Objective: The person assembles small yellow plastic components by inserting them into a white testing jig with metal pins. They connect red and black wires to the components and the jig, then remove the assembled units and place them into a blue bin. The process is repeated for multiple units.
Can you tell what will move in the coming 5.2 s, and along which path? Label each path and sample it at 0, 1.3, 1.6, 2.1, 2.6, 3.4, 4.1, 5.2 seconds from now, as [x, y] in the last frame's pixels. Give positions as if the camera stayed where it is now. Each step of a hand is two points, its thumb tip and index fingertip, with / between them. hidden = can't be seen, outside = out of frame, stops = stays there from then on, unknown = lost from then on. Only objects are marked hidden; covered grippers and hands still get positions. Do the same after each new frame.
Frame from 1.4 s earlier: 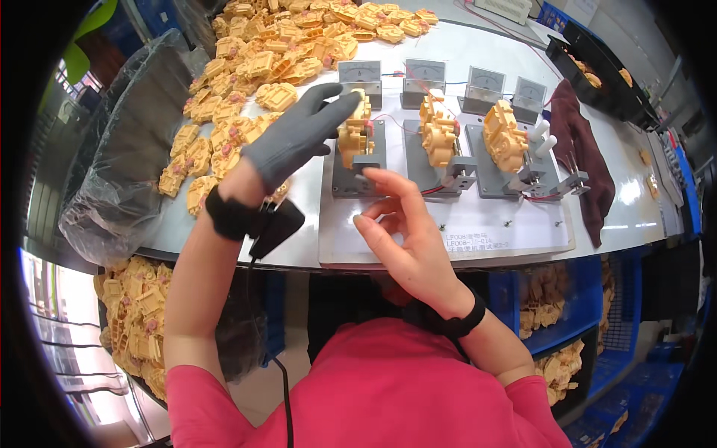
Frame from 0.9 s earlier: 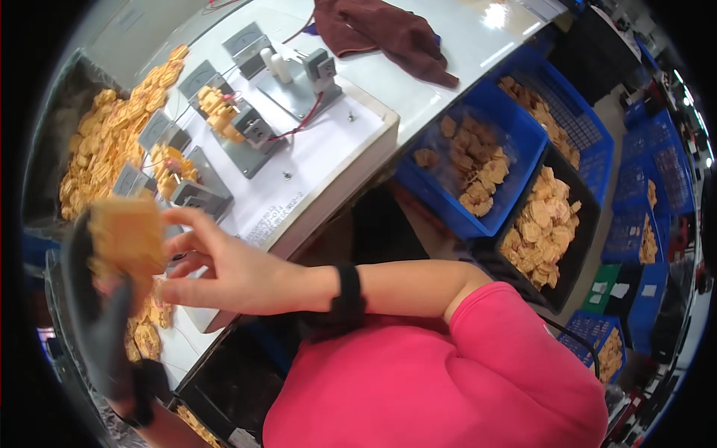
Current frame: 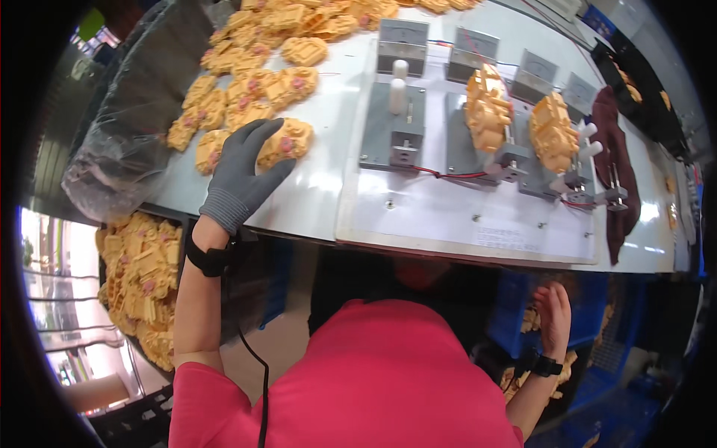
yellow plastic gearbox: [487, 108] [487, 108] [487, 108] [487, 108] [487, 108] [487, 108] [487, 108] [471, 121]
right hand: [549, 295]/[547, 287] [474, 230]/[479, 216] [474, 230]/[479, 216] [474, 230]/[477, 218] [467, 233]/[476, 223] [470, 231]/[480, 222] [472, 230]/[480, 220] [471, 213]/[493, 178]

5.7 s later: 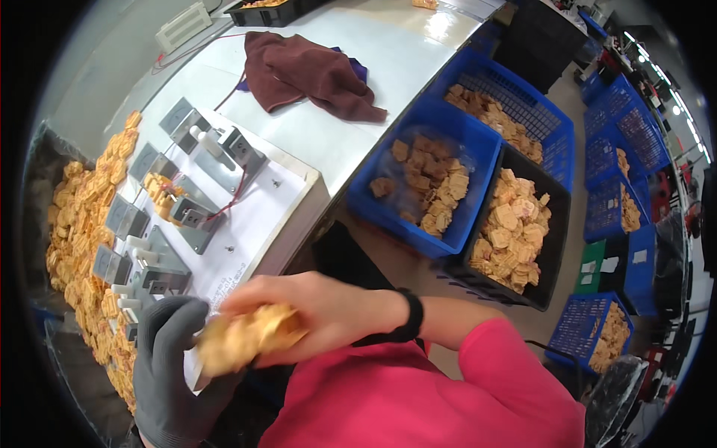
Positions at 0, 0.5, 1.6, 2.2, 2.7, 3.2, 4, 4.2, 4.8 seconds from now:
yellow plastic gearbox: [249, 337] [533, 140] hidden hidden hidden hidden hidden hidden hidden
left hand: [222, 374]/[193, 313] [176, 394]/[136, 358] [168, 373]/[153, 367] [183, 367]/[164, 359] [184, 371]/[169, 363] [189, 369]/[173, 364] [187, 367]/[172, 357] stops
right hand: [271, 359]/[222, 292] [524, 134]/[520, 137] [233, 284]/[217, 269] [243, 248]/[244, 242] [241, 254]/[239, 249] [249, 250]/[242, 244] [260, 243]/[253, 239] [260, 245]/[252, 241] [259, 245]/[249, 235]

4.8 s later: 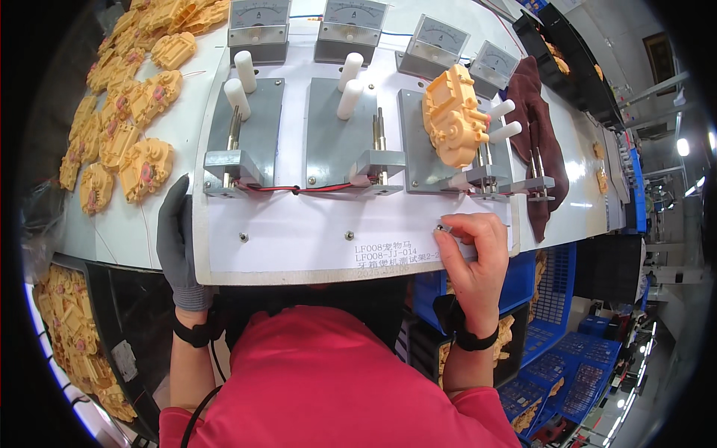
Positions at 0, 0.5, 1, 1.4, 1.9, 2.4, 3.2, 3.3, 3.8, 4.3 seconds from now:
yellow plastic gearbox: [454, 115] [454, 115] [454, 115] [454, 115] [454, 115] [445, 122] [450, 119] [441, 124] [514, 94] hidden
left hand: [192, 215]/[181, 180] [196, 218]/[179, 179] [196, 220]/[177, 181] [192, 214]/[184, 181] [231, 84]/outside [409, 113]/[467, 105] [401, 104]/[464, 99] [407, 109]/[452, 109] [496, 91]/[500, 59] unknown
right hand: [437, 234]/[448, 224] [440, 234]/[446, 228] [441, 230]/[446, 226] [437, 232]/[449, 220] [444, 211]/[482, 173] [444, 223]/[481, 175] [442, 217]/[474, 179] [439, 217]/[463, 184] [459, 208]/[476, 188] [464, 207]/[484, 185]

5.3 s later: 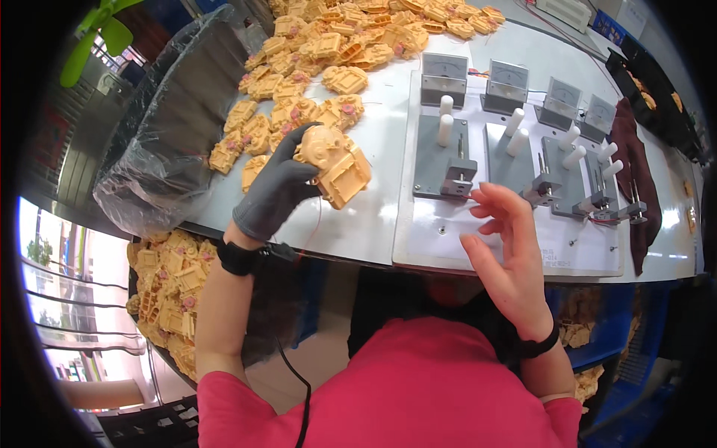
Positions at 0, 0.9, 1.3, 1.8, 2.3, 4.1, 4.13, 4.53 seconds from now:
yellow plastic gearbox: [334, 164] [384, 90] [423, 88] [451, 126] [444, 128] stops
yellow plastic gearbox: [338, 113] [338, 113] [338, 113] [338, 113] hidden [501, 145] [499, 147] [435, 66]
left hand: [311, 167]/[321, 130] [376, 106]/[369, 77] [391, 97]/[420, 85] [440, 164]/[483, 118] [392, 105]/[394, 75] [495, 166]/[484, 116] [487, 156]/[482, 113] [397, 35]/[432, 58]
right hand: [465, 240]/[482, 191] [444, 237]/[454, 209] [440, 240]/[449, 208] [439, 240]/[452, 208] [459, 221]/[478, 192] [484, 255]/[524, 194] [492, 254]/[535, 197] [531, 217]/[553, 180]

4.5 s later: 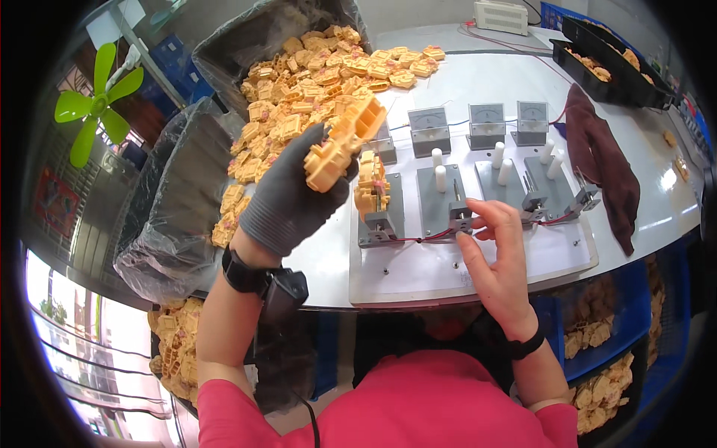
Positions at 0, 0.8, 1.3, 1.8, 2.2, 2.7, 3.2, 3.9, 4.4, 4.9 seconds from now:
yellow plastic gearbox: [344, 142] [358, 124] [384, 120] [439, 156] [443, 180] stops
yellow plastic gearbox: [277, 219] [277, 219] [277, 219] [277, 219] [277, 219] [277, 219] [307, 240] [291, 193] [421, 155] [534, 214]
left hand: [309, 129]/[347, 133] [339, 107]/[374, 123] [372, 99]/[386, 102] [448, 147]/[433, 123] [447, 168]/[440, 145] [278, 244]/[255, 221] [319, 252]/[300, 217] [263, 213]/[259, 178] [376, 172]/[390, 121] [462, 189]/[486, 199]
right hand: [464, 240]/[473, 202] [458, 249]/[467, 214] [458, 249]/[464, 222] [454, 256]/[462, 234] [461, 250]/[473, 220] [469, 249]/[480, 215] [473, 271]/[475, 258] [527, 246]/[535, 228] [531, 252]/[548, 220] [532, 236]/[535, 194]

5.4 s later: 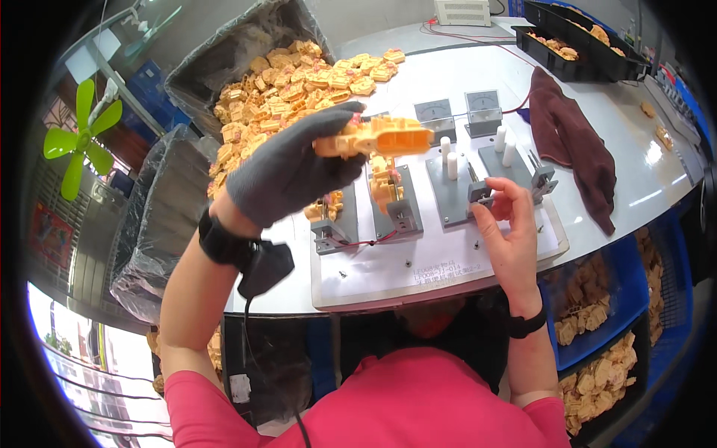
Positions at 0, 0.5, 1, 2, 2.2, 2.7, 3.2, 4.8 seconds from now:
yellow plastic gearbox: [373, 139] [407, 109] [455, 152] [450, 163] stops
left hand: [340, 136]/[363, 104] [408, 101]/[404, 79] [443, 180]/[468, 128] [295, 287]/[286, 267] [301, 283]/[294, 266] [295, 279]/[290, 264] [295, 280]/[290, 265] [299, 284]/[296, 269]
right hand: [478, 211]/[487, 186] [466, 226]/[478, 211] [470, 225]/[481, 209] [483, 250]/[486, 241] [493, 251]/[495, 243] [497, 250]/[495, 239] [497, 253]/[496, 243] [439, 274]/[434, 263]

